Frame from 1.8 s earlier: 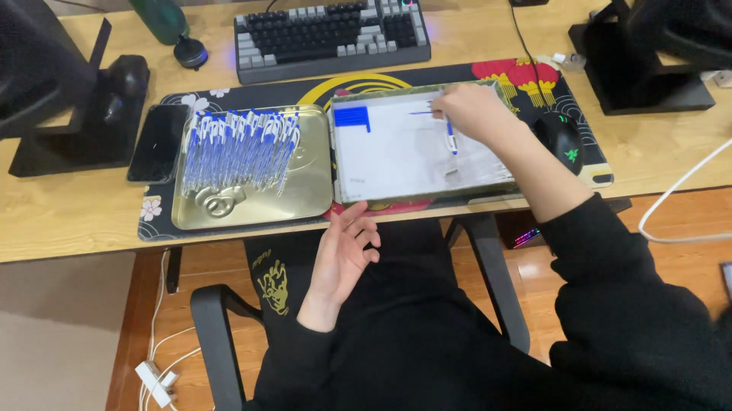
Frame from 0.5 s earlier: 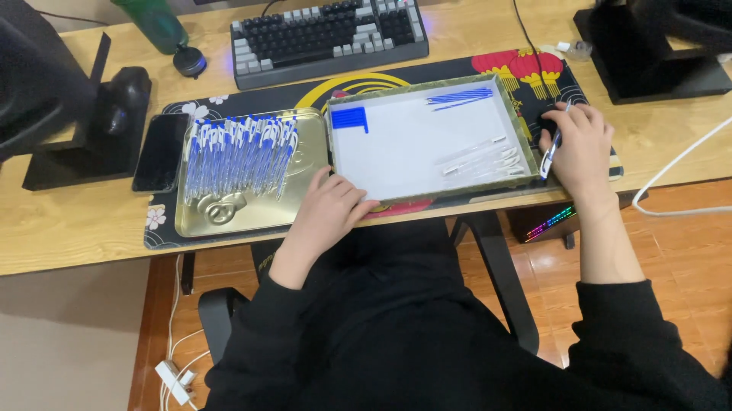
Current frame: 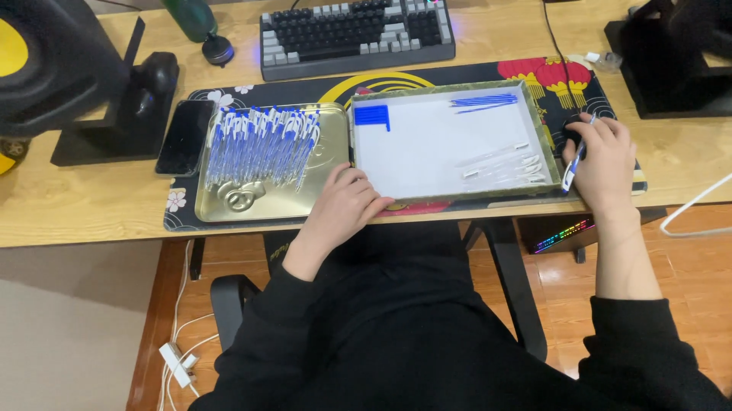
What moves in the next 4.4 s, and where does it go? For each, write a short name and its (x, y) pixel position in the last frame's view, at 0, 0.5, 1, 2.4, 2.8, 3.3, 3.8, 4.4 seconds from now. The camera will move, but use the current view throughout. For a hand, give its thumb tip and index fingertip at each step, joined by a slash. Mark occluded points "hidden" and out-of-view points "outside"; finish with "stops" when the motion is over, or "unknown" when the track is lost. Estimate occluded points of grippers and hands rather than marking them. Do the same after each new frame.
blue and white click pen: (576, 158) (580, 160) (581, 164) (579, 158) (575, 160) (575, 181) (405, 270) (399, 272)
clear-barrel pen with white clip: hidden hidden hidden (337, 201) (316, 211) (341, 230) (320, 226) (342, 230)
left hand: (390, 202)/(383, 198) (386, 201)/(380, 197) (296, 167)/(299, 162) (339, 223)/(324, 185) (314, 213)/(336, 203) (340, 224)/(347, 212) (314, 228)/(310, 218) (334, 237)/(333, 225)
right hand: (571, 143)/(570, 128) (563, 142)/(572, 128) (560, 143)/(570, 129) (560, 133)/(570, 126) (557, 137)/(568, 128) (562, 135)/(551, 122) (352, 246)/(344, 235) (350, 244)/(344, 236)

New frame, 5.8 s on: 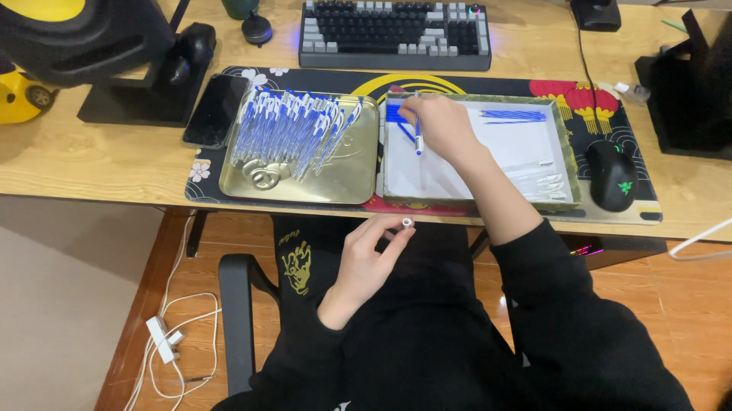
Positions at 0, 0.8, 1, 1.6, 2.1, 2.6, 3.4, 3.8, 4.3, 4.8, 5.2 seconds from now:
blue and white click pen: (417, 129) (407, 153) (404, 145) (421, 142) (444, 239) (452, 218) (477, 186) (435, 174) (438, 214) (520, 134) (542, 161)
clear-barrel pen with white clip: (406, 226) (411, 227) (413, 229) (416, 261) (408, 227) (418, 177) (439, 151) (413, 168) (411, 181) (530, 144) (534, 163)
thin blue ink refill: hidden hidden hidden hidden hidden hidden (408, 186) (369, 176) (384, 193) (512, 121) (522, 124)
left hand: (411, 231)/(411, 220) (414, 235)/(414, 226) (416, 235)/(416, 227) (418, 245)/(423, 230) (377, 203)/(384, 202) (385, 212)/(390, 213) (385, 210)/(391, 211) (353, 200)/(360, 200) (375, 209)/(389, 209) (372, 207)/(387, 206) (370, 206)/(382, 207)
right hand: (404, 110)/(403, 110) (403, 142)/(403, 140) (405, 128)/(405, 129) (404, 121)/(409, 125) (401, 212)/(392, 201) (405, 187)/(400, 181) (415, 158)/(422, 160) (403, 175)/(404, 180) (387, 202)/(378, 188) (523, 128)/(519, 123) (518, 156)/(516, 153)

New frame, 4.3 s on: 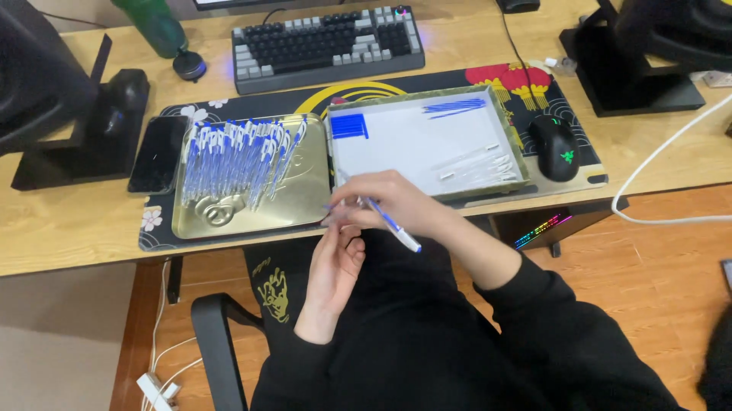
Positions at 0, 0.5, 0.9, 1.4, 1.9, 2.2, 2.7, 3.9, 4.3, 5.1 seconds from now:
blue and white click pen: (387, 219) (464, 122) (483, 146) (486, 159) (486, 153) (475, 176) (472, 187) (500, 173) (497, 173) (456, 215)
clear-barrel pen with white clip: (355, 192) (476, 131) (477, 150) (476, 156) (473, 146) (442, 172) (387, 220) (473, 168) (469, 166) hidden
thin blue ink refill: (333, 208) (454, 111) (459, 114) (459, 114) (459, 114) (459, 114) (459, 114) hidden hidden hidden
left hand: (333, 224)/(347, 221) (330, 222)/(344, 219) (327, 222)/(339, 220) (334, 223)/(344, 223) (332, 223)/(343, 223) (344, 227)/(354, 221) (368, 238)/(378, 230) (341, 229)/(355, 217) (289, 195)/(293, 184) (271, 193)/(264, 177)
right hand: (334, 217)/(322, 205) (465, 116)/(461, 112) (460, 146)/(459, 143) (467, 158)/(467, 150) (465, 142)/(462, 138) (445, 179)/(437, 163) (423, 172)/(408, 173) (484, 166)/(484, 166) (483, 165)/(481, 160) (422, 198)/(413, 194)

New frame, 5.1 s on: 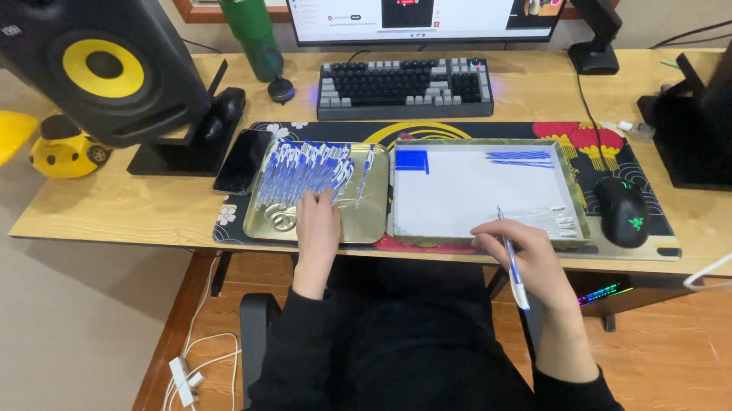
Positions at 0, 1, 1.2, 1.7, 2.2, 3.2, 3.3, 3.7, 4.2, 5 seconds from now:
blue and white click pen: (511, 260) (474, 272) (475, 284) (479, 298) (453, 301) (476, 299) (477, 295) (465, 280) (452, 282) (497, 285)
clear-barrel pen with white clip: hidden (406, 240) (419, 265) (396, 257) (400, 258) (429, 270) (426, 269) (407, 264) (390, 267) (418, 281)
blue pen plunger: hidden hidden hidden hidden hidden (441, 264) (438, 262) (426, 247) (415, 247) (463, 252)
left hand: (333, 209)/(330, 194) (380, 253)/(392, 239) (426, 277)/(429, 252) (375, 251)/(381, 235) (392, 261)/(390, 245) (427, 272)/(434, 264) (424, 273)/(433, 264) (405, 266)/(414, 254) (398, 264)/(404, 253) (409, 280)/(426, 276)
right hand: (479, 237)/(470, 232) (438, 252)/(434, 222) (430, 259)/(429, 250) (444, 259)/(422, 246) (412, 270)/(410, 262) (436, 265)/(428, 258) (436, 262)/(427, 256) (427, 242)/(419, 243) (398, 253)/(398, 246) (458, 252)/(452, 251)

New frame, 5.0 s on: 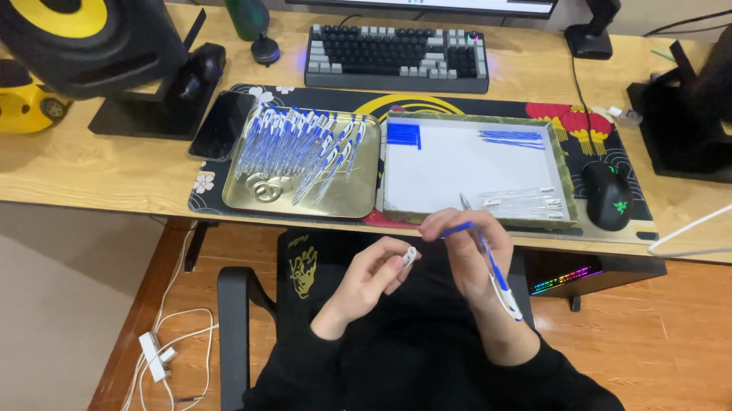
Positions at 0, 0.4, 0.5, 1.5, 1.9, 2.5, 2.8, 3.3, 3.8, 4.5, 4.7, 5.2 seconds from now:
blue and white click pen: (493, 263) (424, 133) (415, 139) (436, 258) (442, 242) (527, 202) (488, 204) (427, 193) (424, 213) (525, 147) (542, 167) (539, 184)
clear-barrel pen with white clip: (408, 258) (392, 246) (386, 251) (419, 233) (423, 198) (521, 139) (458, 169) (403, 189) (390, 190) (497, 167) (520, 162) (508, 183)
blue pen plunger: (456, 229) (414, 129) (404, 134) (402, 147) stops
thin blue ink refill: hidden hidden hidden hidden hidden (409, 199) (412, 201) (346, 177) (373, 194) (511, 144) stops
left hand: (399, 257)/(416, 254) (386, 245)/(402, 235) (384, 244)/(399, 235) (375, 224)/(372, 226) (392, 231)/(397, 233) (388, 230)/(395, 228) (388, 229)/(396, 228) (341, 211)/(344, 212) (371, 223)/(376, 225) (376, 223)/(387, 222) stops
right hand: (454, 228)/(448, 228) (417, 124)/(413, 122) (410, 128)/(405, 127) (399, 237)/(396, 223) (405, 205)/(403, 202) (495, 156)/(480, 157) (433, 165)/(433, 167) (395, 200)/(397, 200) (373, 197)/(364, 183) (519, 143)/(516, 133) (519, 165)/(516, 160) (514, 177)/(508, 174)

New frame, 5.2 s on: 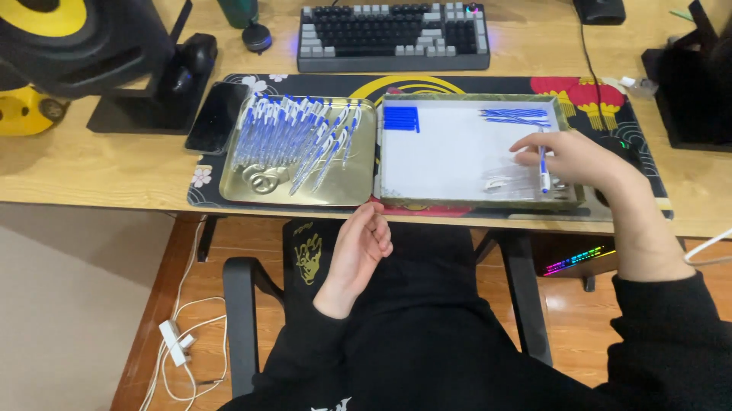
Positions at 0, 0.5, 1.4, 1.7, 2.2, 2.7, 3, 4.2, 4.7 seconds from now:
blue and white click pen: (543, 163) (550, 164) (528, 218) (516, 222) (456, 244) (464, 251) (438, 257) (445, 257) (471, 137)
clear-barrel pen with white clip: hidden hidden hidden (324, 138) (413, 230) (388, 205) (392, 203) (389, 226) (389, 214)
blue pen plunger: hidden hidden hidden hidden hidden hidden hidden (405, 219) (439, 99)
left hand: (373, 208)/(384, 211) (322, 158)/(320, 149) (332, 166)/(326, 162) (325, 186)/(321, 147) (417, 235)/(423, 213) (373, 209)/(362, 203) (374, 211)/(369, 196) (402, 225)/(397, 215) (392, 217)/(393, 212)
right hand: (516, 156)/(511, 154) (519, 148)/(511, 138) (493, 192)/(482, 182) (478, 198)/(468, 191) (415, 219)/(416, 215) (428, 215)/(418, 187) (397, 224)/(396, 212) (401, 218)/(391, 215) (439, 104)/(435, 98)

